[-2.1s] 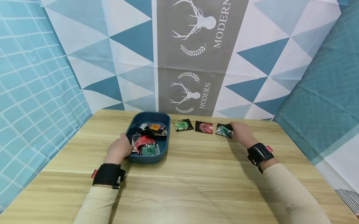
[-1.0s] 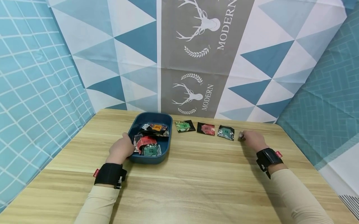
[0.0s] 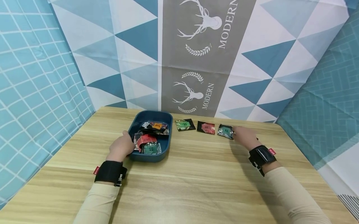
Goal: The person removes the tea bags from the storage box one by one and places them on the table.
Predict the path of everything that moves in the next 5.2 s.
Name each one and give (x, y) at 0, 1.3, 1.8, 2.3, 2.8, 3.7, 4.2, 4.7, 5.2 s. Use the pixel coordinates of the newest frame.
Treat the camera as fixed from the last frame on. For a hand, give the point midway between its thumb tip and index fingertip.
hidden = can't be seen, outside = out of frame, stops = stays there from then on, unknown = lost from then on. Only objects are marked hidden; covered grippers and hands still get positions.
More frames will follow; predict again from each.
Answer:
black tea bag with teal label: (151, 149) (151, 149) (151, 149) (146, 148) (146, 148) (148, 145) (151, 143) (164, 132) (179, 131)
right hand: (232, 137) (160, 134) (146, 146) (143, 148) (142, 148) (142, 146) (143, 138) (157, 127) (172, 124)

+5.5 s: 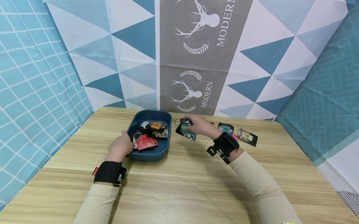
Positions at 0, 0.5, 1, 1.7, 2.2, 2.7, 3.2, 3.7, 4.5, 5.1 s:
black tea bag with teal label: (186, 129) (188, 137) (184, 141) stops
right hand: (180, 125) (181, 133) (178, 136) (177, 133) (163, 125) (150, 130) (149, 131) (150, 131) (150, 130) (149, 127)

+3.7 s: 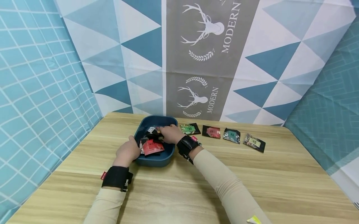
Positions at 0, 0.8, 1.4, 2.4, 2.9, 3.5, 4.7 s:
black tea bag with orange label: (159, 131) (159, 134) (159, 132) (166, 133) (187, 133) (208, 139) (210, 146)
right hand: (157, 136) (156, 135) (155, 131) (168, 130) (190, 131) (209, 137) (210, 149)

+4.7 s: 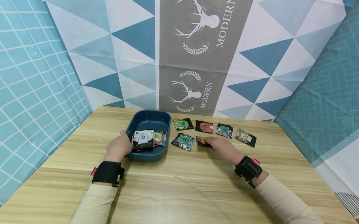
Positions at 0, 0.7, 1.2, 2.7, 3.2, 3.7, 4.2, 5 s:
black tea bag with white label: (143, 138) (143, 138) (143, 138) (139, 139) (139, 138) (139, 135) (144, 132) (173, 131)
right hand: (203, 145) (204, 148) (192, 138) (140, 144) (140, 141) (140, 136) (144, 132) (172, 130)

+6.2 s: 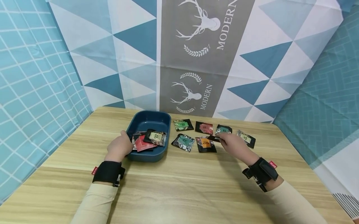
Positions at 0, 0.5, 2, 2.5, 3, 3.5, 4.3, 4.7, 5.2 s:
black tea bag with white label: (214, 139) (224, 144) (226, 149) stops
black tea bag with pale yellow label: (155, 138) (155, 138) (155, 138) (155, 138) (155, 138) (155, 138) (149, 136) stops
right hand: (216, 140) (226, 143) (225, 156) (217, 147) (190, 142) (161, 139) (146, 142) stops

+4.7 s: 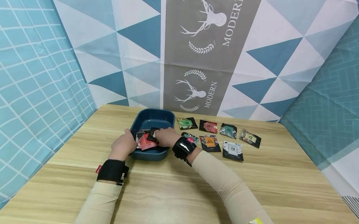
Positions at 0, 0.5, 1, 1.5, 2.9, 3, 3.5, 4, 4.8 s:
black tea bag with pale yellow label: (153, 134) (152, 134) (149, 135) (150, 136) (178, 133) (182, 133) (209, 137) (233, 140) (256, 148)
right hand: (154, 141) (153, 139) (150, 136) (149, 136) (179, 133) (183, 133) (211, 137) (237, 141) (259, 149)

